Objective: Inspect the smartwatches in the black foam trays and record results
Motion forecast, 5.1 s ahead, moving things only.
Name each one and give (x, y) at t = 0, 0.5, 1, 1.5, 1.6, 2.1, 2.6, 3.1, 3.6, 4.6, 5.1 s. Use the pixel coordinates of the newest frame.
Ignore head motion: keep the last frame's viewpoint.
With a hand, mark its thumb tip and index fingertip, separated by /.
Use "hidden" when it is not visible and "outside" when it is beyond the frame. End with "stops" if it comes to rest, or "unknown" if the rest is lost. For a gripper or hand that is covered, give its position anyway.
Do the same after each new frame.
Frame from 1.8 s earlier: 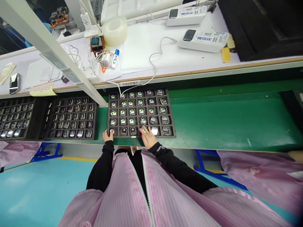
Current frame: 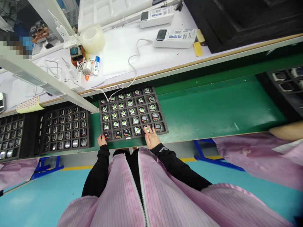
right hand: (146, 135)/(142, 127) (151, 135)/(148, 127) (161, 135)/(159, 127) (164, 133)/(162, 126) (164, 132)/(161, 125) (161, 130)/(158, 124) (148, 126)/(146, 119) (159, 121)/(159, 114) (158, 120)/(157, 114) (149, 125)/(146, 119) (158, 123)/(156, 117)

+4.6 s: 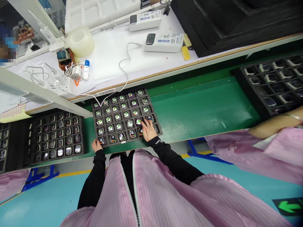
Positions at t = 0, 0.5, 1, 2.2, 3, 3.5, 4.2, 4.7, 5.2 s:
left hand: (97, 141)/(96, 139) (97, 141)/(96, 139) (97, 141)/(96, 139) (97, 141)/(97, 139) (97, 141)/(97, 139) (98, 136)/(96, 134) (99, 134)/(97, 132) (102, 134)/(98, 132) (103, 134)/(98, 132)
right hand: (144, 128)/(141, 122) (152, 126)/(150, 120) (143, 127)/(140, 121) (142, 128)/(140, 121) (135, 129)/(132, 123) (130, 130)/(126, 125) (121, 132)/(117, 127) (114, 133)/(111, 128) (115, 132)/(112, 127)

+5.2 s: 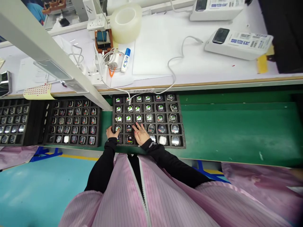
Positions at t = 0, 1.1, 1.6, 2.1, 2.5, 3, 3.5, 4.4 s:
left hand: (118, 130)/(112, 127) (118, 129)/(113, 125) (115, 128)/(113, 125) (113, 127)/(113, 125) (112, 127)/(112, 125) stops
right hand: (135, 132)/(132, 126) (131, 123)/(130, 117) (122, 124)/(121, 118) (141, 122)/(137, 117) (142, 122)/(140, 117) (153, 122)/(151, 116) (164, 123)/(162, 117) (176, 122)/(174, 116)

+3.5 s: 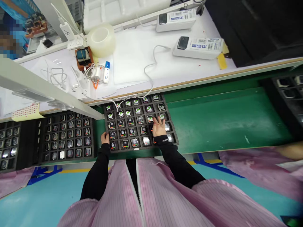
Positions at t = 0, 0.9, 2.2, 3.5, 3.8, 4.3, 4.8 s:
black foam tray of smartwatches: (138, 122) (138, 122) (141, 133) stops
left hand: (107, 134)/(106, 132) (107, 133)/(106, 132) (106, 143)/(106, 142) (103, 141)/(100, 135) stops
right hand: (154, 124)/(152, 118) (165, 121)/(163, 116) (174, 138)/(173, 134) (169, 124)/(169, 117) (169, 124)/(169, 117) (156, 126)/(155, 119) (150, 128)/(146, 121)

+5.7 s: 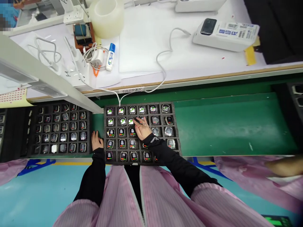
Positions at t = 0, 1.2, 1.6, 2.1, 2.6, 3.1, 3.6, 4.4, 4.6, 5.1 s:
right hand: (136, 126)/(132, 121) (118, 127)/(114, 122) (115, 126)/(111, 121) (114, 119)/(111, 115) (113, 117)/(111, 113) (123, 116)/(120, 112) (124, 116)/(122, 111) (134, 114)/(131, 110) (135, 114)/(133, 110) (147, 114)/(144, 109)

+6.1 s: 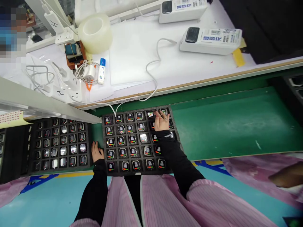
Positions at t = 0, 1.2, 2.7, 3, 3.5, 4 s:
left hand: (99, 149)/(97, 142) (99, 149)/(97, 142) (94, 169)/(99, 164) (56, 174)/(64, 174) (39, 171)/(38, 169) (46, 169)/(43, 167)
right hand: (157, 117)/(154, 113) (181, 130)/(177, 128) (107, 158)/(105, 153) (89, 165)/(93, 157) (81, 172)/(83, 162) (72, 174)/(77, 163)

